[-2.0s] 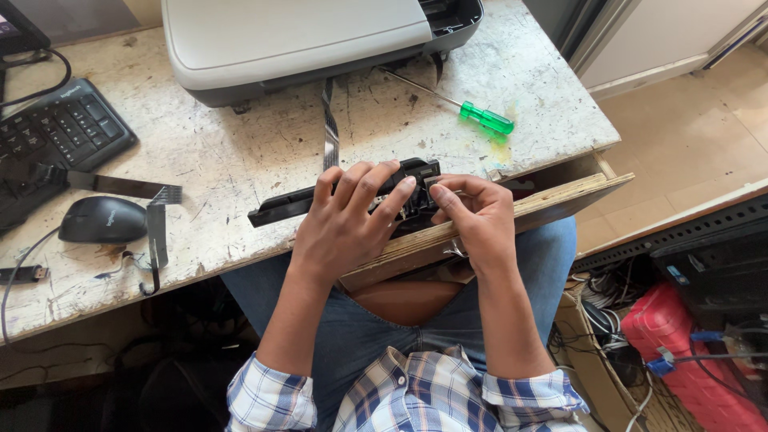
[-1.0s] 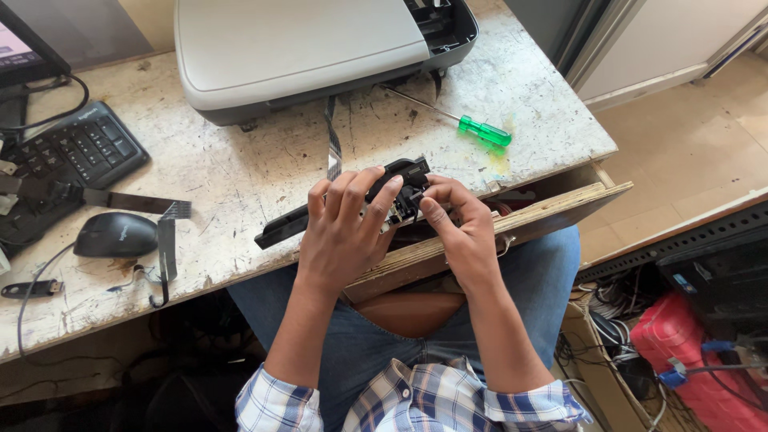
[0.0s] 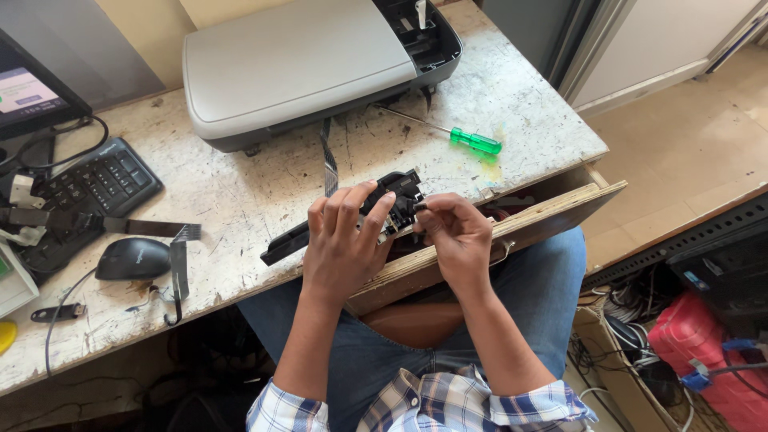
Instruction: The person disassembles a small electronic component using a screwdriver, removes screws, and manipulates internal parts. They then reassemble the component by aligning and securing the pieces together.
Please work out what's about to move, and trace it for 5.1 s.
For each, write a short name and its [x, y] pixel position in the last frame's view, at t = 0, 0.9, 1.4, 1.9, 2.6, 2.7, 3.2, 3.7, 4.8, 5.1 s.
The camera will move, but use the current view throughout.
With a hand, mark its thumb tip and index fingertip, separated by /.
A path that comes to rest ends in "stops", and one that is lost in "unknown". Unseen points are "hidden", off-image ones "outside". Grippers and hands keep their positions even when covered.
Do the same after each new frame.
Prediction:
black printer scanner carriage assembly: [364, 214] [361, 213] [360, 213] [360, 212] [354, 184] [353, 181] [356, 181] [356, 182] [363, 181] [362, 182]
left hand: [392, 232]/[389, 194] [393, 231]/[389, 196] [393, 229]/[390, 196] [393, 231]/[386, 185] [387, 199]/[362, 143] [386, 198]/[364, 144] [387, 195]/[354, 140] [392, 196]/[361, 141] [390, 193]/[369, 145] [389, 193]/[370, 145]
right hand: [423, 213]/[425, 208] [418, 202]/[420, 211] [417, 201]/[418, 210] [416, 190]/[414, 191] [398, 153]/[403, 161] [398, 152]/[403, 162] [402, 151]/[400, 151] [394, 153]/[401, 160] [393, 144]/[394, 150] [395, 144]/[395, 146]

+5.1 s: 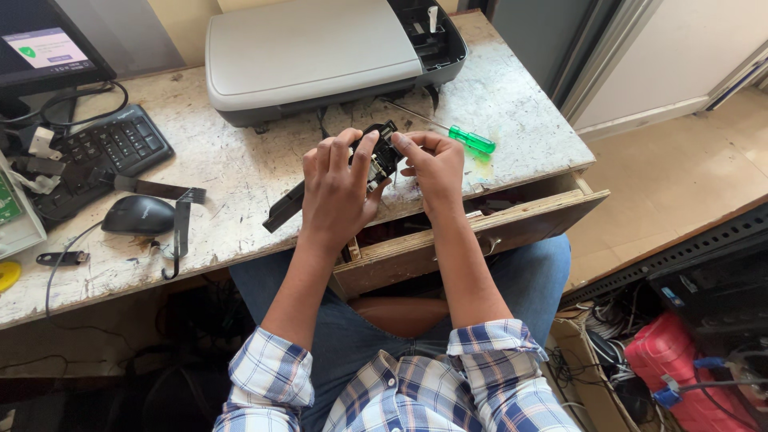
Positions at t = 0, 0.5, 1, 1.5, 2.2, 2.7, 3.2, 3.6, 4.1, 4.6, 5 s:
left hand: [386, 181]/[372, 132] [385, 182]/[368, 131] [385, 184]/[366, 129] [382, 182]/[357, 128] [385, 179]/[347, 125] [384, 181]/[355, 129] [379, 175]/[361, 129] [378, 175]/[366, 133] [380, 176]/[365, 131] [383, 176]/[364, 131] [383, 165]/[354, 120]
right hand: [396, 136]/[396, 139] [398, 136]/[396, 139] [397, 136]/[396, 140] [388, 130]/[394, 143] [389, 132]/[391, 124] [391, 133]/[392, 121] [392, 137]/[391, 127] [394, 136]/[408, 138] [395, 135]/[413, 139] [395, 137]/[414, 142] [389, 142]/[392, 131]

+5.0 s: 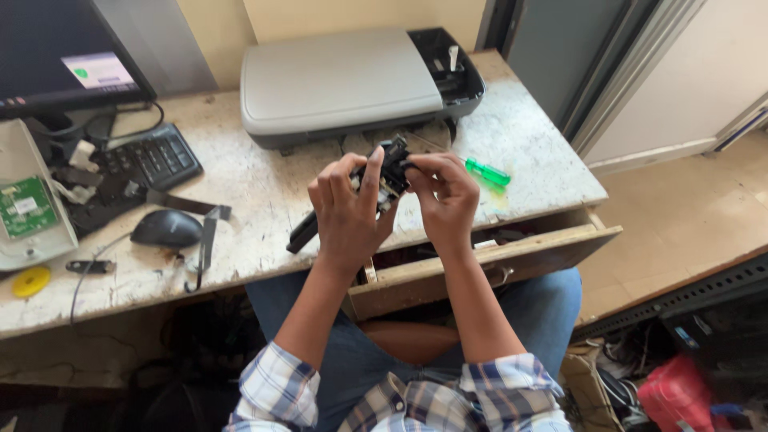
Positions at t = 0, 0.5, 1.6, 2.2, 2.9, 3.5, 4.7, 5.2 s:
black printer scanner carriage assembly: [378, 180] [362, 182] [319, 263] [319, 265] [318, 272] [321, 276] stops
left hand: [401, 192]/[378, 149] [412, 198]/[326, 159] [324, 282]/[300, 262] [325, 284]/[303, 262] [317, 283]/[299, 268] [326, 290]/[304, 273] [321, 291]/[312, 277] [321, 287]/[311, 276]
right hand: [408, 170]/[412, 160] [386, 168]/[389, 159] [334, 281]/[322, 271] [339, 281]/[322, 268] [341, 291]/[324, 275] [348, 300]/[330, 278] [333, 298]/[333, 284] [334, 305]/[329, 281]

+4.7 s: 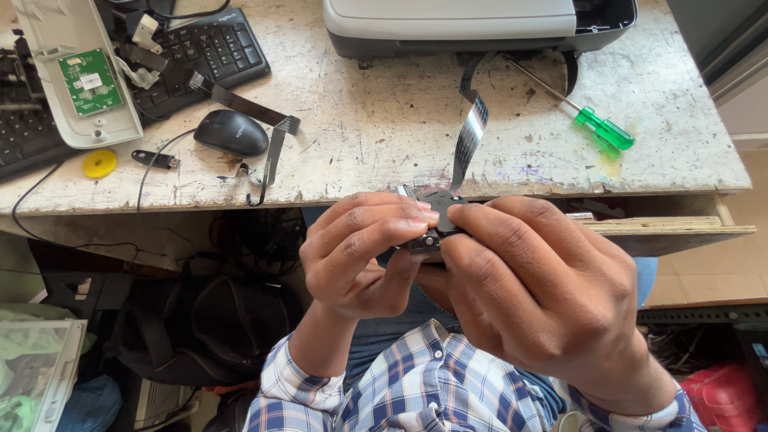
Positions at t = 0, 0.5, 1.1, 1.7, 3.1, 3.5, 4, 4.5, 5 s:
black printer scanner carriage assembly: [434, 224] [436, 219] [443, 219] [442, 215] [439, 210] [433, 207] [437, 205] [442, 209] [440, 198]
left hand: [426, 237]/[419, 218] [426, 231]/[417, 216] [429, 231]/[419, 214] [426, 233]/[415, 211] [426, 225]/[410, 200] [423, 220]/[408, 194] [431, 217]/[414, 195] [435, 220]/[422, 194] [430, 195]/[422, 172]
right hand: [445, 250]/[453, 234] [444, 258]/[451, 231] [459, 259]/[460, 228] [461, 252]/[459, 229] [458, 239]/[457, 218] [452, 249]/[459, 212] [475, 230]/[465, 216] [469, 226]/[468, 215] [478, 212]/[480, 198]

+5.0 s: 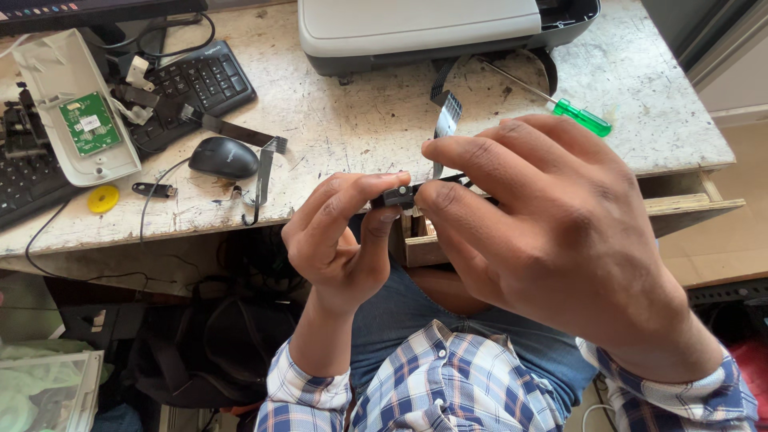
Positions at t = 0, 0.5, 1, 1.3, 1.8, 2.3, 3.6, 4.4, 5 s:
black printer scanner carriage assembly: [403, 197] [408, 195] [413, 198] [415, 196] [414, 191] [415, 189] [405, 151] [410, 146] [396, 151]
left hand: [397, 195]/[386, 174] [401, 192]/[390, 172] [407, 195]/[398, 174] [406, 192]/[398, 172] [405, 188]/[397, 169] [409, 186]/[402, 167] [397, 151]/[385, 125] [417, 165]/[408, 145] [401, 156]/[381, 152]
right hand: [437, 206]/[435, 192] [434, 198]/[437, 187] [434, 200]/[435, 189] [438, 204]/[441, 193] [440, 197]/[443, 189] [443, 198]/[445, 190] [434, 163]/[435, 149] [429, 164]/[430, 146] [422, 163]/[418, 150]

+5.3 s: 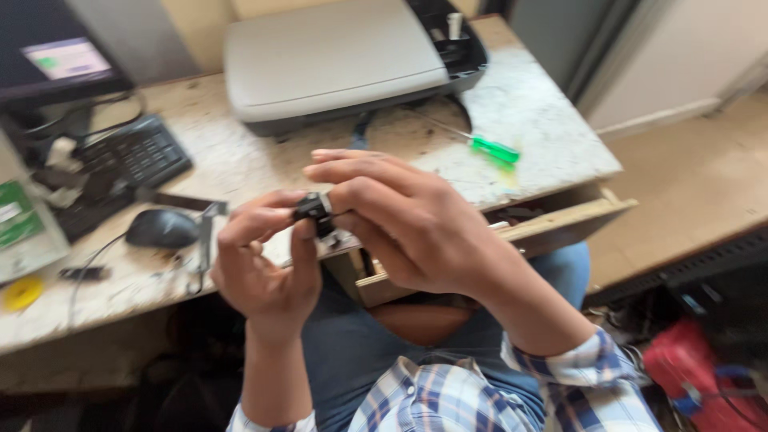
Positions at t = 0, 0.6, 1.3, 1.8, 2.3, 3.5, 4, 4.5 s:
black printer scanner carriage assembly: [316, 216] [328, 205] [334, 200] [343, 169] [356, 117] [350, 92] [339, 98] [343, 95]
left hand: [311, 217]/[286, 211] [336, 213]/[309, 193] [343, 210]/[318, 189] [347, 187]/[317, 164] [365, 151]/[327, 114] [361, 106]/[335, 73] [347, 107]/[322, 73] [353, 108]/[326, 73]
right hand: [342, 218]/[340, 203] [355, 208]/[351, 193] [365, 206]/[371, 191] [371, 164]/[378, 147] [380, 98]/[385, 86] [359, 40]/[356, 40] [345, 61]/[345, 55] [346, 58]/[345, 49]

